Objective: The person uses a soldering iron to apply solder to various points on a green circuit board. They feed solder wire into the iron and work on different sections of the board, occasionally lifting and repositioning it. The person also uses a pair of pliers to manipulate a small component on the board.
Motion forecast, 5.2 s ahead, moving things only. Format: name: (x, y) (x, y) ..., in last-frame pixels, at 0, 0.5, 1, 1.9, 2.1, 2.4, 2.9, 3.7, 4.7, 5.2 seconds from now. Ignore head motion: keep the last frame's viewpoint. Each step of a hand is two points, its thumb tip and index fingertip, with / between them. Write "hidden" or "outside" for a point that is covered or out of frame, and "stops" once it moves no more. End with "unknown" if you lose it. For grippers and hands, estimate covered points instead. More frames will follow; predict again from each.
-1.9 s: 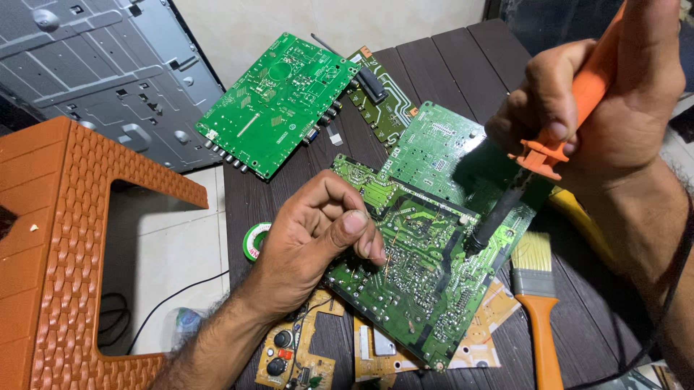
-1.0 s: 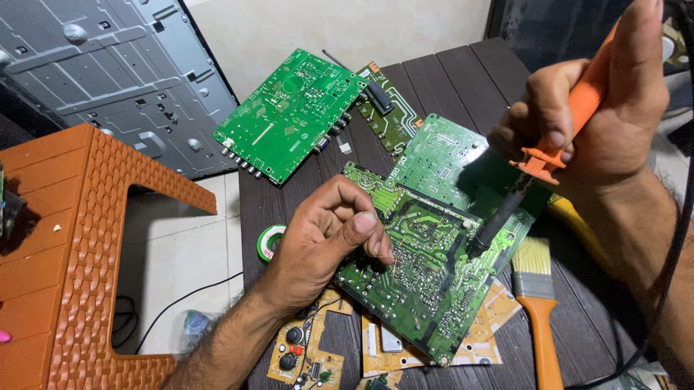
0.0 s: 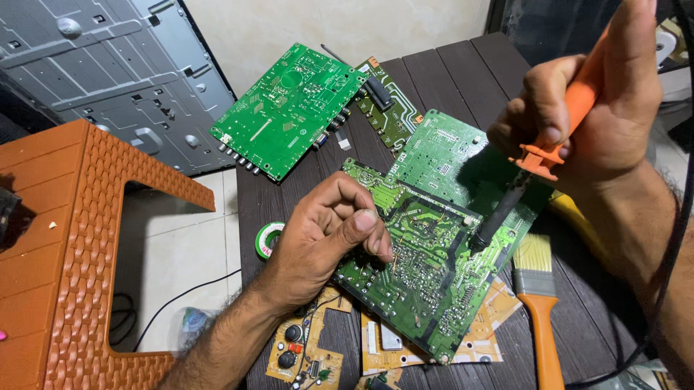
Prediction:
orange-handled soldering iron: (543, 155) (540, 157) (539, 162) (541, 166) (542, 167) (544, 168) (543, 171) (540, 174) (534, 169) (576, 96)
right hand: (644, 8)/(563, 134) (636, 17)/(559, 133) (638, 27)/(562, 139) (588, 57)/(564, 143) (588, 64)/(566, 142) (588, 73)/(570, 143) (585, 82)/(568, 146) (579, 90)/(567, 150) (572, 69)/(563, 139) outside/(610, 71)

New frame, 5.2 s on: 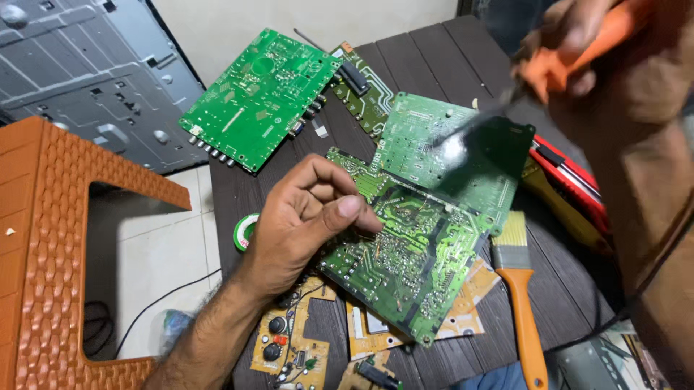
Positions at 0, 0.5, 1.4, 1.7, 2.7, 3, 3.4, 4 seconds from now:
orange-handled soldering iron: (545, 74) (562, 195) (418, 287) (404, 290) (412, 313) (412, 311) (385, 312) (367, 318)
red utility knife: (569, 179) (569, 179) (569, 179) (623, 199) outside outside outside (563, 379)
left hand: (356, 205)/(353, 195) (356, 324)/(404, 244) (380, 352)/(414, 323) (369, 341)/(395, 327) (396, 350)/(427, 334) (398, 347)/(426, 334) (367, 353)/(399, 271) (346, 357)/(383, 277)
right hand: outside/(576, 49) (578, 216)/(600, 176) (613, 208)/(635, 184) (606, 204)/(635, 194) (613, 317)/(611, 251) (577, 309)/(655, 284) (554, 336)/(627, 246) (531, 318)/(532, 236)

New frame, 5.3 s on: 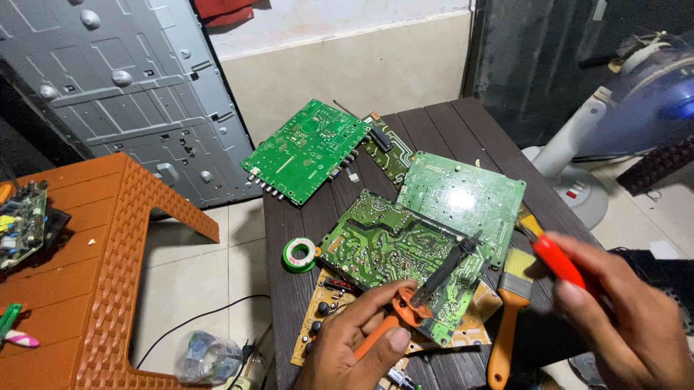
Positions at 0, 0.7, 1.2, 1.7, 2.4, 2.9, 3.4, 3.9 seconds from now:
orange-handled soldering iron: (408, 310) (411, 313) (404, 304) (401, 308) (398, 302) (407, 312) (398, 310) (395, 302)
red utility knife: (560, 264) (552, 245) (536, 265) (545, 254) (551, 268) (540, 236) stops
left hand: (405, 329)/(414, 281) (407, 333)/(417, 283) (399, 325)/(414, 284) (396, 331)/(415, 291) (404, 331)/(391, 317) (405, 339)/(389, 330) (403, 334)/(389, 328) (398, 325)/(384, 322)
right hand: (561, 288)/(548, 240) (540, 260)/(546, 235) (528, 276)/(535, 247) (530, 259)/(533, 237) (535, 281)/(539, 249) (522, 249)/(528, 227) (528, 243)/(534, 221) (518, 241)/(524, 220)

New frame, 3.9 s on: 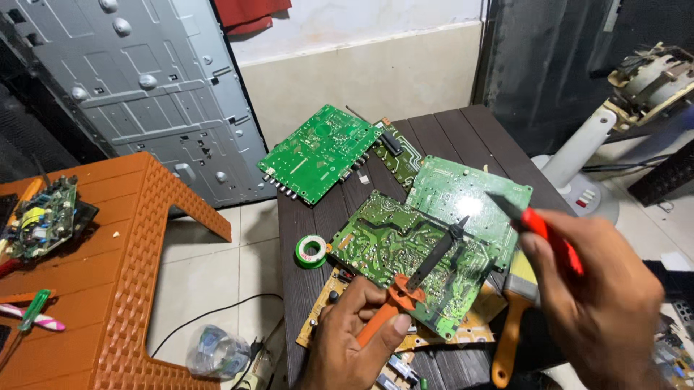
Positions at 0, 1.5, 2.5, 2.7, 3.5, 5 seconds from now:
red utility knife: (548, 233) (518, 269) (522, 263) (572, 277) (520, 266) (552, 228)
left hand: (406, 316)/(392, 314) (397, 316)/(408, 318) (402, 315)/(406, 313) (402, 314)/(407, 310) (407, 316)/(401, 309) (411, 316)/(391, 314)
right hand: (523, 240)/(530, 220) (516, 237)/(492, 263) (533, 242)/(509, 268) (573, 243)/(534, 252) (526, 247)/(510, 272) (528, 236)/(533, 220)

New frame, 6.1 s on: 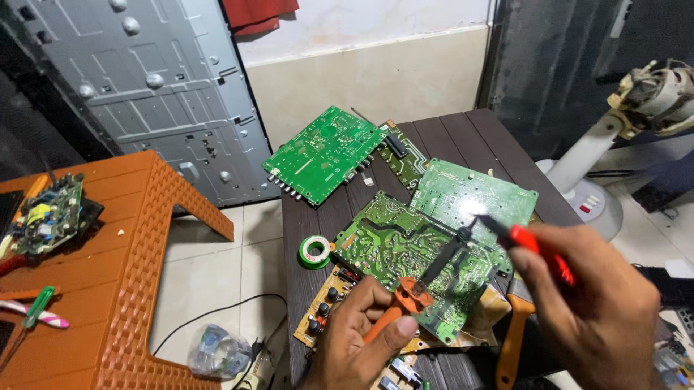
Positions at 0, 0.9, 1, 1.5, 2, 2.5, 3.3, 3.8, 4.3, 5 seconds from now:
orange-handled soldering iron: (411, 297) (411, 303) (407, 299) (407, 296) (418, 306) (418, 307) (424, 312) (388, 281) (362, 274) (463, 303)
red utility knife: (535, 245) (539, 230) (550, 241) (561, 251) (566, 275) (557, 258) (566, 282) (577, 247) (592, 267) (592, 267)
left hand: (413, 320)/(397, 323) (404, 318)/(395, 325) (404, 320)/(403, 324) (387, 310)/(405, 315) (416, 329)/(399, 319) (420, 334)/(401, 327) (423, 338)/(398, 328) (380, 300)/(373, 307) (360, 300)/(363, 294) (439, 299)/(475, 292)
right hand: (518, 254)/(520, 237) (523, 242)/(524, 227) (531, 246)/(529, 233) (542, 256)/(546, 238) (547, 281)/(547, 259) (545, 267)/(541, 245) (556, 278)/(550, 257) (571, 251)/(589, 232) (571, 273)/(572, 249) (449, 340)/(459, 327)

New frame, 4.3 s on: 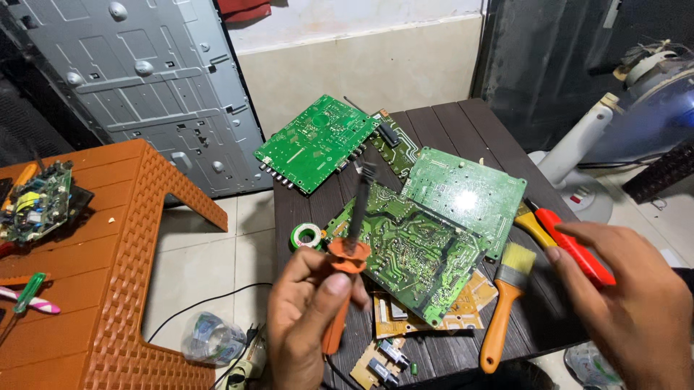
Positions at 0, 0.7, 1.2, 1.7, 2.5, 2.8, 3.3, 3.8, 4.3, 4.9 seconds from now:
orange-handled soldering iron: (348, 258) (445, 284) (677, 228) (542, 204) (534, 209) (532, 209) (538, 210) (531, 208) stops
left hand: (345, 283)/(349, 278) (421, 280)/(457, 274) (440, 281)/(417, 262) (424, 259)/(413, 263) stops
right hand: (552, 258)/(554, 235) (432, 321)/(440, 307) outside (588, 164)/(568, 177) (573, 174)/(559, 189) (572, 174)/(557, 188) (577, 174)/(566, 187) (569, 174)/(559, 187) (559, 177)/(552, 187) (555, 177)/(551, 187)

